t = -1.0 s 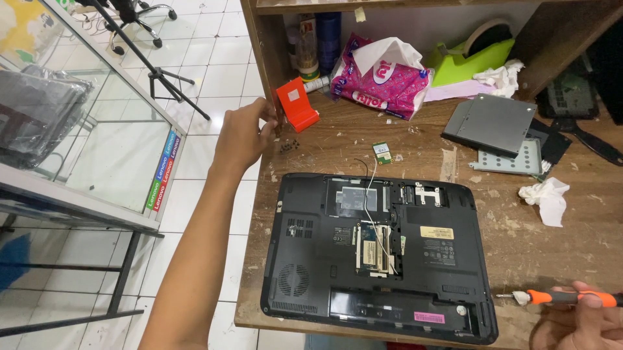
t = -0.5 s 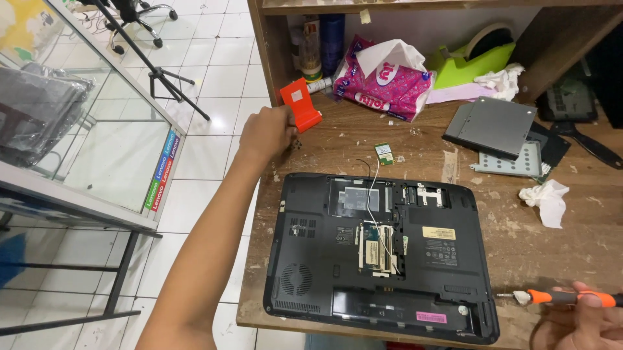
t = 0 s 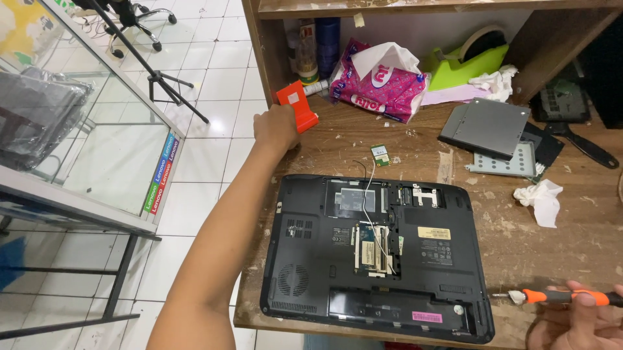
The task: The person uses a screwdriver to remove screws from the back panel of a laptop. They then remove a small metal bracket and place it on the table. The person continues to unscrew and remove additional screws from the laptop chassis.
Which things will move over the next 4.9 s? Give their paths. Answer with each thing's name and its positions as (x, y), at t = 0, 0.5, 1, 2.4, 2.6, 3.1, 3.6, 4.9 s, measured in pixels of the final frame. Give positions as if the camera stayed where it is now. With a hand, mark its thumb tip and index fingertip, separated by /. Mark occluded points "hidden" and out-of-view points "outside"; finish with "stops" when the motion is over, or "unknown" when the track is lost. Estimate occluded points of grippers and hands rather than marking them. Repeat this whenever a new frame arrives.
left hand: (289, 137)/(289, 127) (292, 137)/(293, 123) (294, 138)/(295, 123) (305, 130)/(309, 131) (299, 127)/(298, 130) (291, 133)/(300, 139) (301, 134)/(297, 139) (274, 147)/(277, 145)

